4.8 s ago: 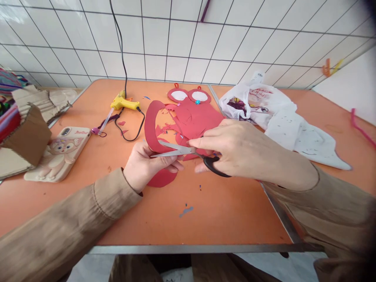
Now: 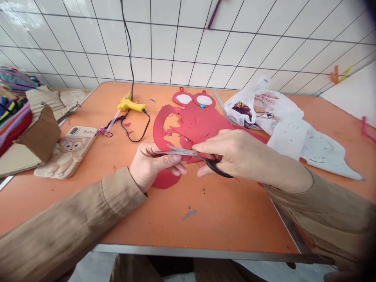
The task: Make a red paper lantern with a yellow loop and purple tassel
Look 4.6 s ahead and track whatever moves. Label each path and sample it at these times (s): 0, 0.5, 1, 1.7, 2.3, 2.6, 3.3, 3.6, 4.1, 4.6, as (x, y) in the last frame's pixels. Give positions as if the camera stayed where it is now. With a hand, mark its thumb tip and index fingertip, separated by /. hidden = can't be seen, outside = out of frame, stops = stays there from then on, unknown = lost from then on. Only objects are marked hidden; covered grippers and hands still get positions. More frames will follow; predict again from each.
black-handled scissors: (200, 154) (199, 154) (199, 154) (202, 140) (199, 144) (227, 116) (214, 118) (214, 116) (214, 129) (215, 125)
red paper ring: (173, 133) (173, 134) (174, 132) (183, 141) (185, 148) (177, 137) (176, 129) (174, 128) (152, 115) (161, 136)
left hand: (189, 156)/(185, 157) (189, 156)/(185, 157) (187, 155)/(184, 155) (192, 159)/(183, 164) (193, 165)/(185, 169) (187, 153)/(181, 157) (180, 143)/(175, 155) (176, 139)/(173, 148) (153, 123)/(151, 121) (159, 125)/(156, 132)
right hand: (195, 168)/(215, 162) (194, 171)/(214, 161) (195, 167)/(217, 159) (193, 151)/(180, 128) (193, 149)/(178, 132) (214, 127)/(203, 117) (195, 135)/(195, 102) (196, 129)/(197, 102) (213, 141)/(220, 129) (215, 137)/(220, 128)

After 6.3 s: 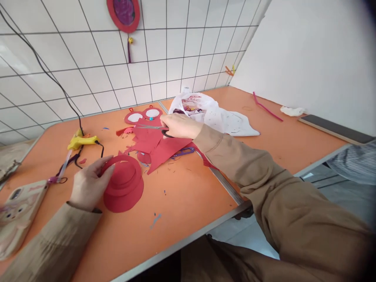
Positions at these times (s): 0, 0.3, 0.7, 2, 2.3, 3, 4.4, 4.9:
black-handled scissors: (161, 128) (161, 127) (162, 129) (162, 136) stops
red paper ring: (118, 176) (117, 178) (114, 182) (117, 182) (116, 183) (117, 190) (106, 191) (110, 191)
white cloth with red stitched edge: (230, 123) (230, 123) (230, 123) (230, 123) (230, 123) (230, 123) (230, 123) (206, 129)
right hand: (165, 135)/(164, 129) (166, 134)/(165, 129) (166, 134)/(168, 130) (169, 139)/(170, 139) (169, 139)/(171, 140) (167, 139)/(172, 136) (170, 127)/(173, 133) unknown

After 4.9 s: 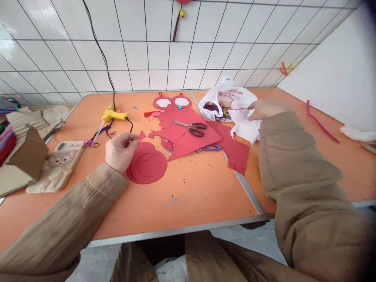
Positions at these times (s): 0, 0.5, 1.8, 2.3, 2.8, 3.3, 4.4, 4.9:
white cloth with red stitched edge: (239, 128) (203, 128) (179, 142) (189, 120) (183, 126) (176, 110) (198, 123) (193, 119)
left hand: (137, 140)/(139, 139) (172, 140)/(166, 132) (151, 107)/(153, 100) (172, 111)/(158, 86) (166, 118)/(162, 122) (142, 79)/(151, 87) unknown

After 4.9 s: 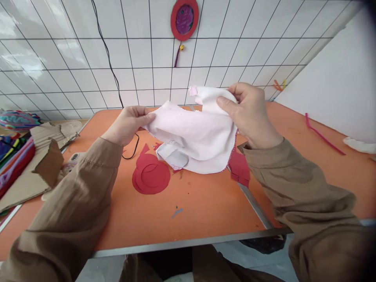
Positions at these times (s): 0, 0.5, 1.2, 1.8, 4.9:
white cloth with red stitched edge: (194, 135) (192, 153) (198, 149) (203, 135) hidden
left hand: (157, 116)/(154, 122) (183, 131)/(175, 135) (171, 112)/(170, 120) (167, 131)/(169, 129) (155, 155)/(155, 155)

